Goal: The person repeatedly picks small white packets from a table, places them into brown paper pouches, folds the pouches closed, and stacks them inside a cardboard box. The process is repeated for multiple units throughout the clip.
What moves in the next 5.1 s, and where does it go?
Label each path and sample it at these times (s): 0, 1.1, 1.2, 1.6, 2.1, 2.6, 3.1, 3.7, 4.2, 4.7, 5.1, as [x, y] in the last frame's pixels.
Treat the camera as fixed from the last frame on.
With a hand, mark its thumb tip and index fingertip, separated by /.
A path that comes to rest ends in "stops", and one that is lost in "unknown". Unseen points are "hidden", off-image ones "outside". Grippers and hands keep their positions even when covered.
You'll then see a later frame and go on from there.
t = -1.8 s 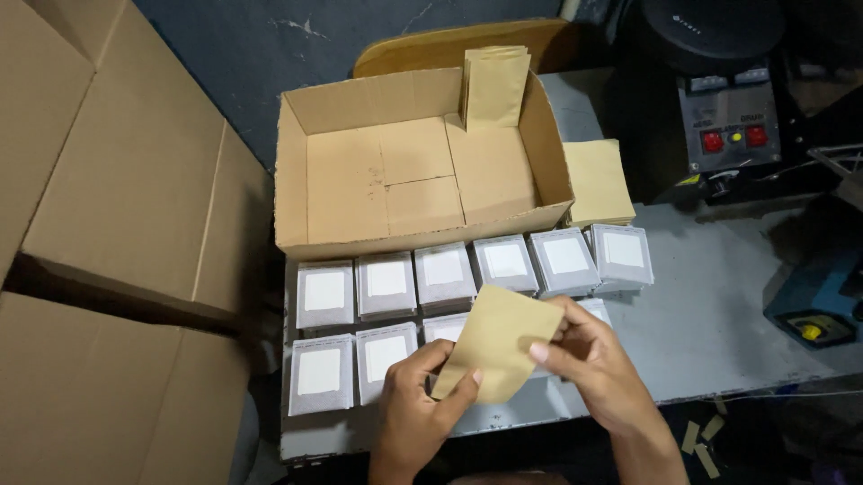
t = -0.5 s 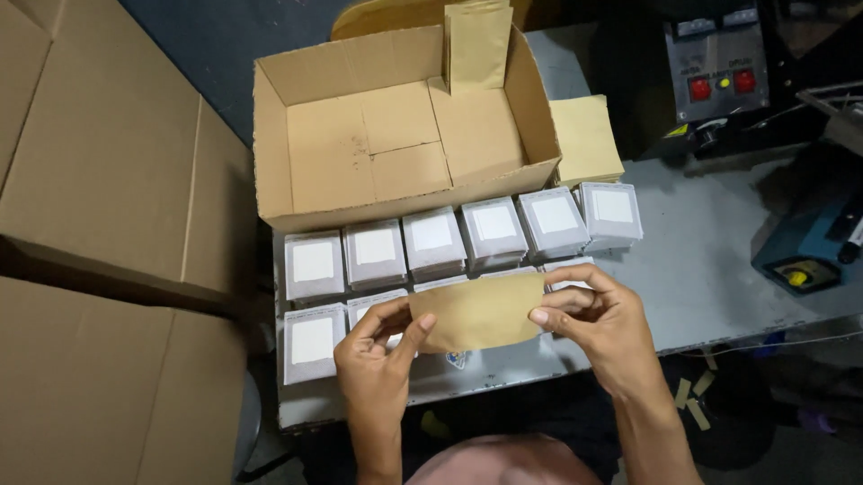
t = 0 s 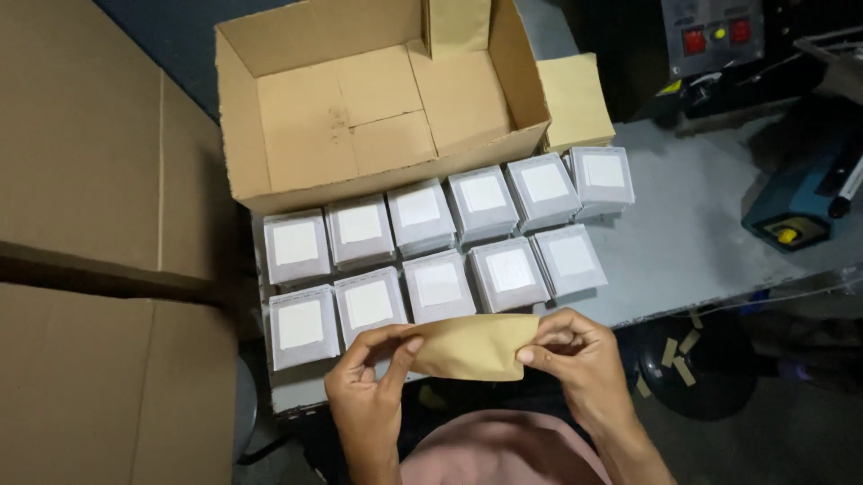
brown paper pouch: [472, 348] [486, 311] [486, 305] [474, 307] [469, 276] [426, 247] [402, 230] [386, 233] [401, 228] [391, 247] [401, 249]
small white packet: [570, 259] [570, 259] [570, 259] [570, 259] [570, 259] [570, 259] [570, 259] [568, 247] [590, 231] [483, 254] [488, 271]
left hand: [417, 338]/[409, 330] [421, 321]/[419, 316] [425, 318]/[417, 309] [397, 305]/[405, 306] [404, 301]/[394, 288] [425, 262]/[352, 191] [395, 231]/[348, 203] [376, 237]/[338, 207] [379, 226]/[360, 210] [371, 246]/[351, 229] [398, 250]/[354, 225]
right hand: [516, 353]/[534, 340] [518, 312]/[528, 333] [522, 313]/[518, 318] [510, 312]/[481, 307] [524, 277]/[496, 286] [448, 322]/[442, 281] [548, 243]/[547, 232] [564, 264]/[601, 247] [599, 242]/[611, 224] [503, 264]/[502, 258] [480, 274]/[490, 269]

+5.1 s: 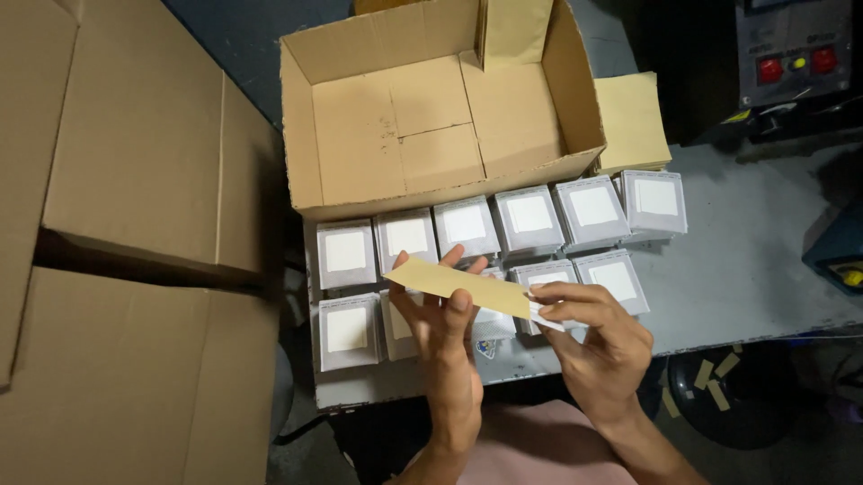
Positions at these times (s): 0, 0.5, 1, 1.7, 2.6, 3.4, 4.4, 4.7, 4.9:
brown paper pouch: [460, 287] [456, 290] [511, 301] [483, 261] [536, 156] [526, 26] [523, 12] stops
left hand: [460, 293]/[413, 256] [453, 293]/[411, 259] [480, 317]/[452, 278] [444, 263]/[438, 268] [500, 153]/[490, 152] [504, 17]/[503, 16] [493, 8]/outside [493, 10]/outside [493, 17]/outside
right hand: [532, 314]/[545, 312] [521, 322]/[537, 283] [575, 297]/[572, 253] [521, 322]/[513, 338] [595, 187]/[601, 210] [567, 8]/outside outside outside outside

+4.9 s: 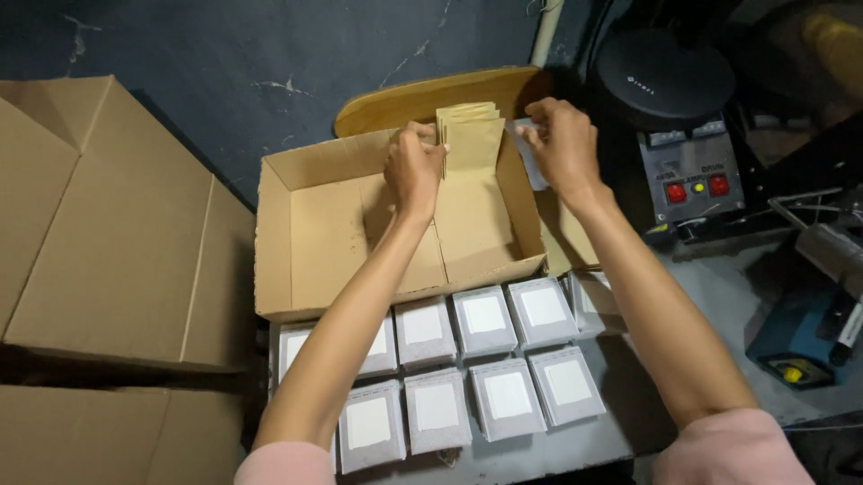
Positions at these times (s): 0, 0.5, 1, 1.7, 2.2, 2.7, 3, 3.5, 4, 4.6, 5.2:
brown paper pouch: [566, 237] [566, 237] [568, 224] [563, 223] [572, 232] [489, 317] [480, 362] [446, 376] [438, 390] [435, 396] [454, 396]
left hand: [443, 148]/[433, 135] [442, 187]/[435, 171] [447, 250]/[437, 226] [454, 267]/[444, 243] [500, 281]/[491, 257] [454, 316]/[462, 314] [404, 350]/[429, 307] [422, 386]/[415, 364] [417, 399]/[412, 373] [395, 398]/[403, 400] [410, 407]/[418, 394]
right hand: [522, 129]/[528, 112] [565, 236]/[588, 217] [572, 250]/[603, 215] [555, 252]/[592, 210] [573, 263]/[610, 207] [525, 317]/[539, 304] [528, 342]/[529, 364] [502, 362]/[506, 344] [500, 374]/[527, 353] [487, 380]/[493, 393] [506, 396]/[496, 378]

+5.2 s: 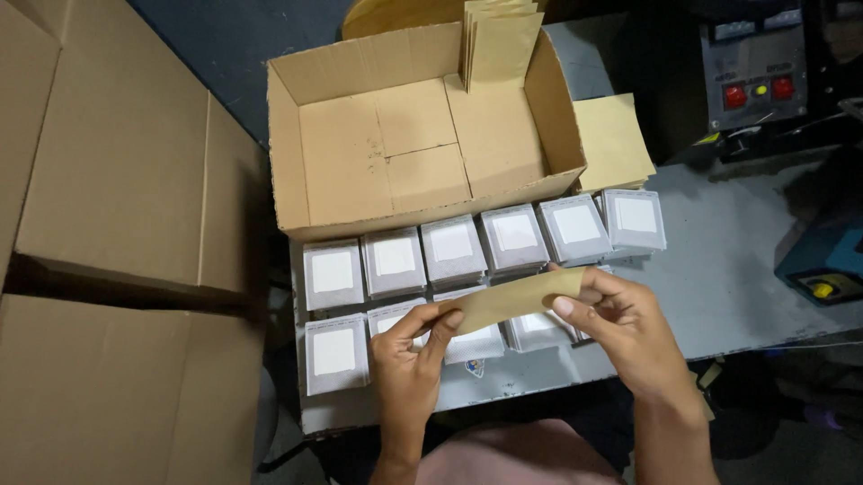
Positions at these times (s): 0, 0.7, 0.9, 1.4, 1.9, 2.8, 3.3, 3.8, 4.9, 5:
brown paper pouch: [512, 298] [534, 298] [529, 306] [489, 308] [448, 289] [446, 292] [459, 286] [471, 290] [476, 298] [473, 297]
small white packet: [612, 316] [612, 316] [612, 316] [612, 316] [612, 316] [602, 301] [623, 306] [583, 323] [553, 328] [549, 329]
left hand: [457, 314]/[462, 304] [469, 328]/[459, 307] [480, 337]/[454, 285] [456, 341]/[400, 259] [456, 296]/[397, 244] [452, 294]/[394, 250] [454, 284]/[405, 252] [467, 288]/[426, 255] [479, 297]/[424, 261] [472, 295]/[422, 260]
right hand: [557, 303]/[543, 289] [600, 291]/[567, 279] [590, 309]/[563, 287] [532, 369]/[513, 328] [570, 346]/[559, 332] [606, 325]/[642, 299] [621, 320]/[634, 318] [588, 333]/[607, 324] [540, 326]/[545, 318] [545, 330]/[544, 322]

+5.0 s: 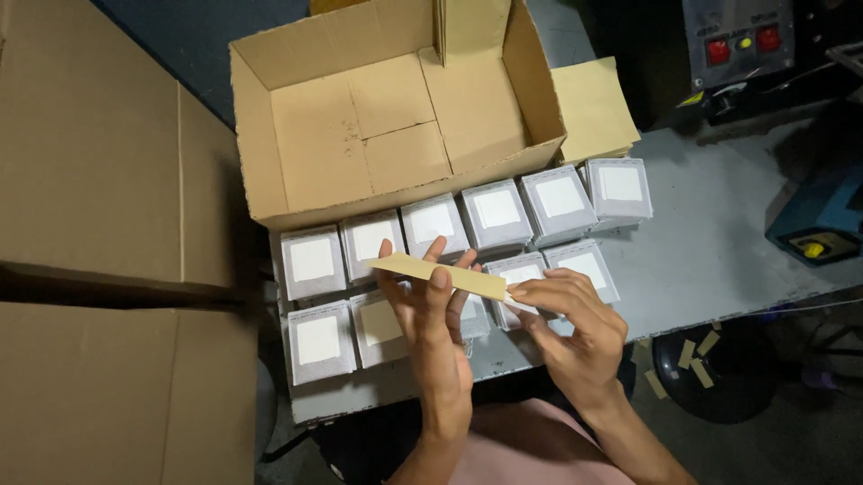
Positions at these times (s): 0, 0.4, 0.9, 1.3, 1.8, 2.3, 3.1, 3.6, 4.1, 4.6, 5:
brown paper pouch: [442, 275] [440, 274] [498, 270] [509, 277] [465, 272] [479, 267] [505, 70] [476, 28] [472, 17] stops
left hand: [438, 272]/[391, 241] [438, 273]/[395, 238] [445, 291]/[412, 241] [483, 288]/[477, 284] [419, 255]/[432, 260] [429, 253]/[430, 292] [464, 51]/[463, 42] [444, 8]/[443, 6] [442, 2]/outside [467, 12]/[449, 8] [497, 80]/[482, 72]
right hand: [520, 304]/[517, 296] [504, 314]/[495, 287] [547, 289]/[556, 259] [535, 271]/[587, 196] [502, 319]/[478, 297] [529, 315]/[518, 292] [543, 38]/[563, 30] outside outside [583, 33]/[597, 14] [621, 178]/[640, 167]

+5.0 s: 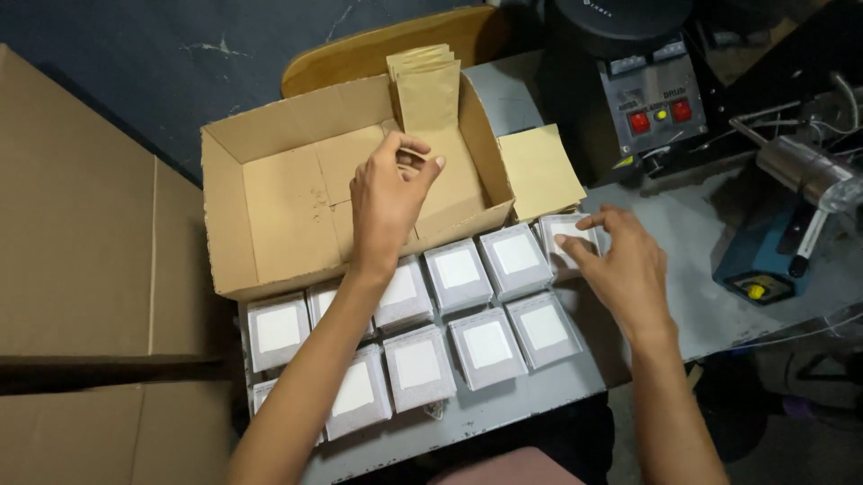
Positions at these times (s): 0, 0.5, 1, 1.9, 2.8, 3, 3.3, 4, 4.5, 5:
brown paper pouch: [541, 171] [541, 171] [541, 171] [537, 167] [461, 297] [452, 319] [421, 346] [406, 366] [408, 367] [409, 388]
left hand: [440, 165]/[427, 157] [453, 218]/[445, 200] [452, 233]/[445, 212] [433, 254]/[421, 231] [419, 311]/[411, 295] [393, 320]/[401, 306] [400, 349]/[398, 317] [386, 370]/[391, 363] [389, 376]/[388, 354] [386, 395]/[388, 379]
right hand: [563, 243]/[581, 232] [555, 260]/[575, 236] [559, 269]/[577, 235] [542, 213]/[530, 207] [492, 303]/[493, 259] [485, 309]/[481, 295] [487, 332]/[469, 359] [465, 340]/[469, 307] [465, 347]/[472, 313] [464, 366]/[468, 353]

